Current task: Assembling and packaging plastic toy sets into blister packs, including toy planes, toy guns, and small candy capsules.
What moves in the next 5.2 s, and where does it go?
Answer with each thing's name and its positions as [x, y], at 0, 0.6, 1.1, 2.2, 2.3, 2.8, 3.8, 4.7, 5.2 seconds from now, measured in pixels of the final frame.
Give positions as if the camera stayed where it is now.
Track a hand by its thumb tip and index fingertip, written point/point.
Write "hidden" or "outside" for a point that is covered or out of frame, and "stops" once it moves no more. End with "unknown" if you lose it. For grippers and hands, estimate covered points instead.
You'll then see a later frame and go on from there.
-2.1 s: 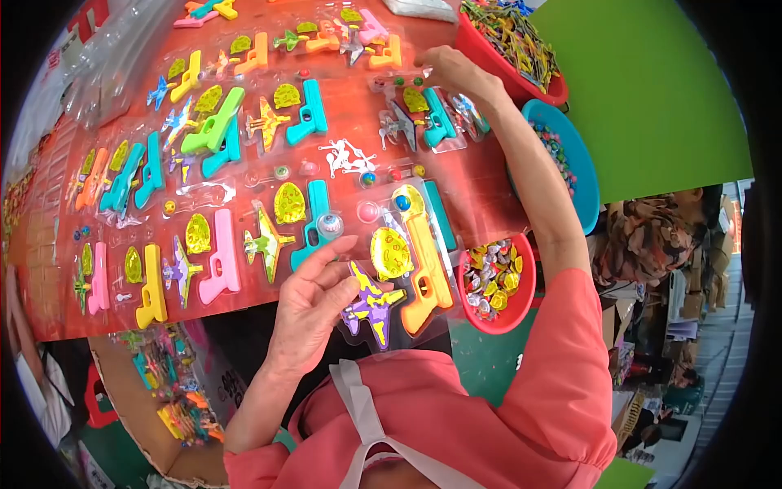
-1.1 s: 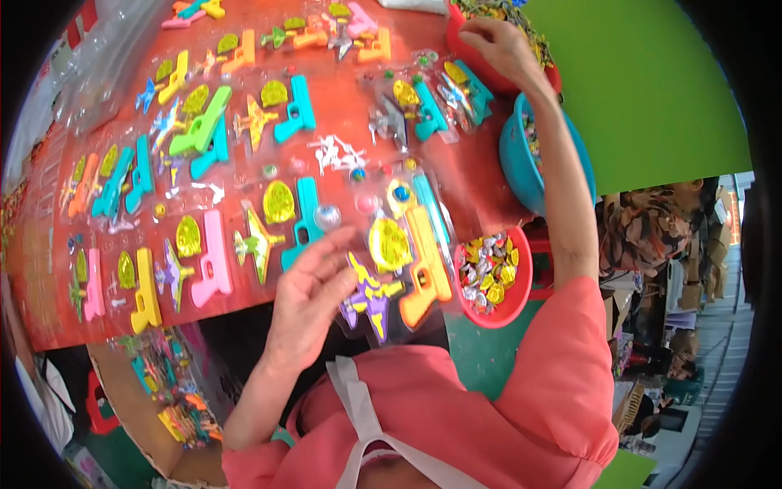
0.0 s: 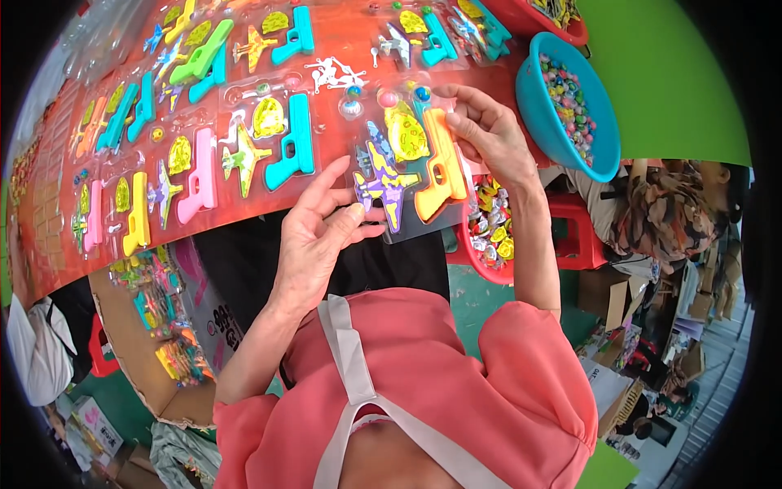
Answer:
blister tray with orange gun and purple plane: [406, 159] [402, 143] [400, 142] [409, 144] stops
handful of small candy capsules: hidden hidden hidden hidden hidden hidden [248, 80] [177, 108] [188, 102]
left hand: [360, 205]/[347, 162] [364, 196]/[348, 152] [367, 201]/[349, 162] [380, 198]/[367, 155] [381, 198]/[365, 153] [316, 253]/[311, 220] [286, 259]/[284, 235] [259, 255]/[256, 235] [267, 253]/[266, 235]
right hand: [447, 115]/[438, 94] [436, 105]/[436, 87] [417, 94]/[411, 78] [376, 94]/[366, 82] [372, 91]/[362, 78] [559, 62]/[561, 53] [247, 90]/[234, 77] [173, 140]/[170, 116] [183, 132]/[184, 106]

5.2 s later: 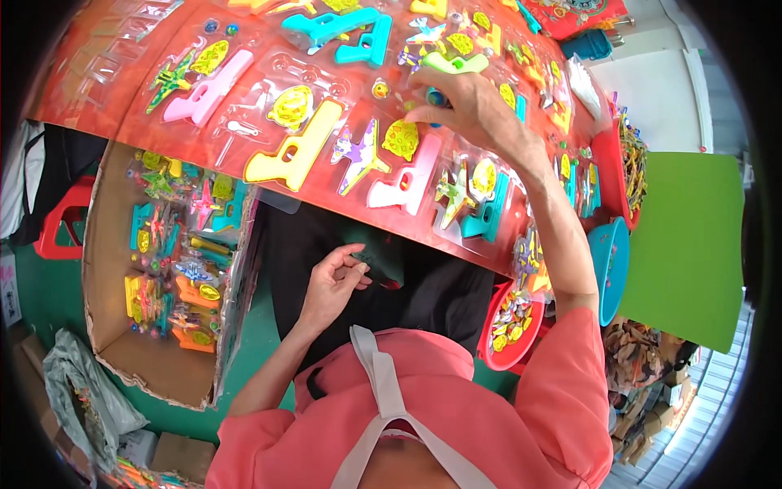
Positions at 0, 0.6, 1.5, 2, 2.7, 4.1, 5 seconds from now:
blister tray with teal gun and yellow-green plane: [474, 191] [474, 191] [474, 191] [474, 191] [474, 191] [457, 221] [421, 320]
handful of small candy capsules: [435, 98] hidden hidden hidden [262, 33] hidden hidden
left hand: [362, 265]/[364, 246] [350, 227]/[357, 216] [342, 226]/[353, 215] [348, 223]/[358, 217] [352, 229]/[359, 216] [415, 253]/[421, 244] [388, 334]/[395, 290]
right hand: [411, 116]/[418, 92] [319, 56]/[337, 55] outside [465, 121]/[463, 102] [273, 39]/[261, 24] [472, 165]/[472, 151] [491, 283]/[501, 268]

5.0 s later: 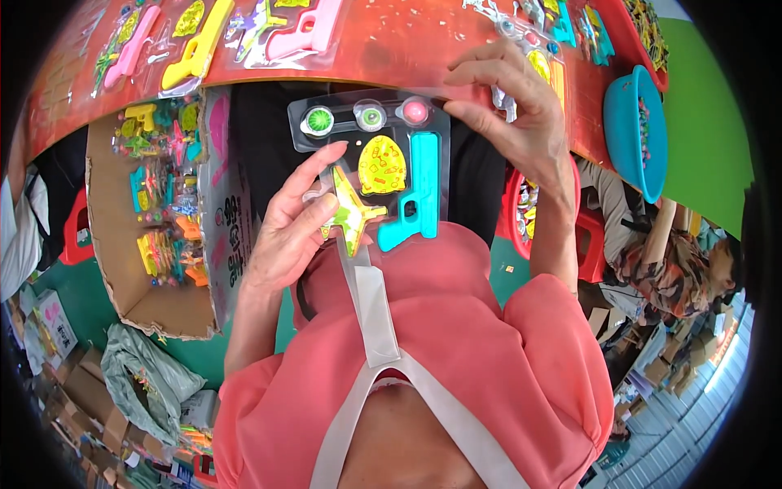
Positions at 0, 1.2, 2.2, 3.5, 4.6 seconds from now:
blister tray with teal gun and yellow-green plane: [375, 175] [399, 197] [473, 123] [550, 82] [550, 82]
blister tray with teal gun and white-blue plane: [591, 34] [591, 34] [591, 34] [566, 35] [558, 6]
left hand: [332, 196]/[341, 147] [361, 207]/[376, 160] [427, 114]/[422, 73] [579, 9]/[565, 12] outside
right hand: [451, 107]/[455, 82] [363, 143]/[355, 121] [523, 98]/[528, 72] outside [654, 48]/[655, 49]

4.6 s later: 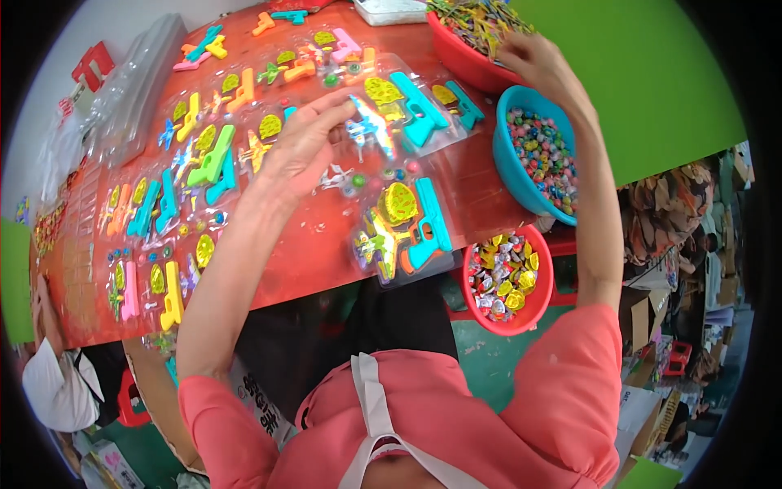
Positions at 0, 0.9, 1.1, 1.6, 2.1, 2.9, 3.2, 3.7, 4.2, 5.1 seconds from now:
blister tray with teal gun and white-blue plane: [391, 112] [315, 333] [318, 341] [321, 353] [326, 356] [322, 362] [319, 363] [321, 337] [402, 210] [423, 224]
red candy capsule: hidden hidden hidden [317, 311] [330, 309] [316, 325] [310, 332] [313, 287] [410, 154] [244, 299]
left hand: [353, 105]/[357, 94] [274, 349]/[291, 323] [272, 357]/[292, 331] [272, 368]/[296, 341] [278, 368]/[303, 340] [277, 375]/[302, 349] [276, 376]/[300, 349] [272, 353]/[290, 323] [356, 215]/[352, 196] [385, 251]/[371, 238]
right hand: [500, 59]/[503, 57] [539, 143]/[541, 137] [447, 232]/[441, 218] [336, 317]/[323, 304] [316, 335]/[302, 318] [305, 338]/[286, 329] [327, 340]/[304, 326] [353, 308]/[350, 276] [446, 193]/[448, 167] [434, 240]/[431, 207]

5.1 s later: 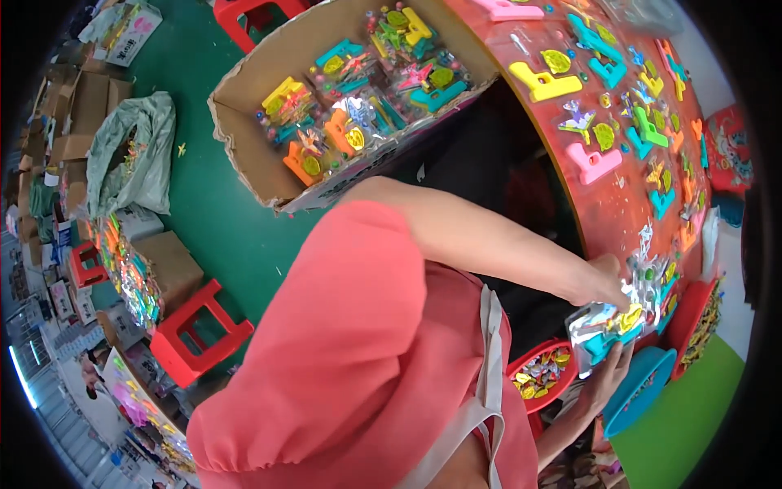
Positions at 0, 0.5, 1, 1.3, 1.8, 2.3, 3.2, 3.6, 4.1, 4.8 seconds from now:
blister tray with teal gun and white-blue plane: [617, 324] [453, 154] [338, 75] [335, 98] [377, 125] [374, 115] [373, 115] [379, 110] [383, 102] [383, 102]
blister tray with pink gun and purple plane: [591, 139] [591, 139] [591, 139] [591, 139] [591, 139] [591, 139] [591, 139] [591, 139] [591, 139] [578, 188]
red candy capsule: [591, 196] [498, 112] [355, 35] [351, 60] [379, 91] hidden hidden hidden hidden hidden
left hand: [618, 312]/[611, 288] [437, 151]/[437, 122] [323, 73]/[327, 63] [323, 95]/[328, 86] [369, 128]/[360, 123] [385, 116]/[372, 119] [380, 118]/[375, 122] [386, 111]/[381, 119] [340, 118]/[333, 109] [541, 165]/[542, 172]
right hand: [619, 341]/[624, 325] [472, 174]/[500, 135] [368, 61]/[389, 57] [408, 87]/[421, 68] [399, 124]/[405, 97] [394, 130]/[393, 113] [394, 128]/[393, 115] [405, 131]/[404, 117] [536, 160]/[542, 144] [605, 192]/[613, 176]

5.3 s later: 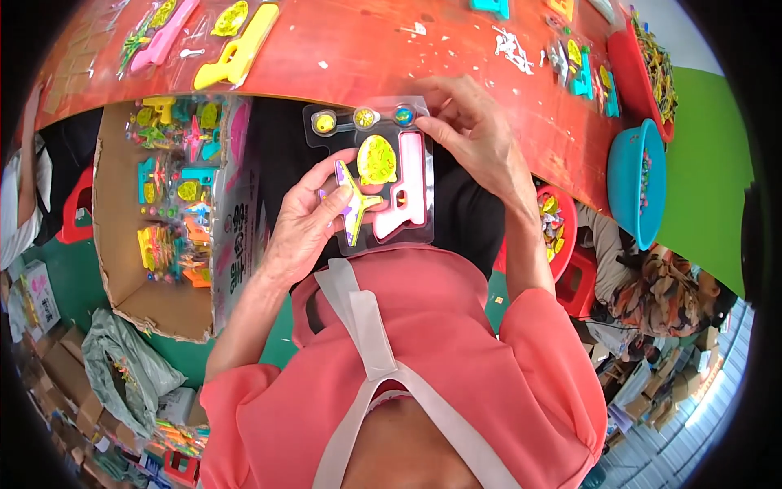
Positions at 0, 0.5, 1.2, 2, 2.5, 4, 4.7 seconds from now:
blister tray with pink gun and purple plane: [373, 174] [369, 174] [365, 168] [365, 165] [419, 101] [492, 78] [492, 78]
blister tray with yellow gun: [227, 37] [227, 37] [227, 37] [227, 37] [227, 37] [424, 133] [536, 144]
left hand: [346, 183]/[355, 155] [346, 182]/[356, 155] [343, 176]/[353, 148] [341, 163]/[352, 140] [357, 129]/[364, 124] [339, 110]/[354, 78] [477, 109]/[471, 85]
right hand: [421, 124]/[418, 91] [402, 124]/[412, 105] [388, 120]/[374, 95] [399, 97]/[403, 63] [458, 62]/[460, 37] [552, 33]/[549, 20] [666, 93]/[665, 92]

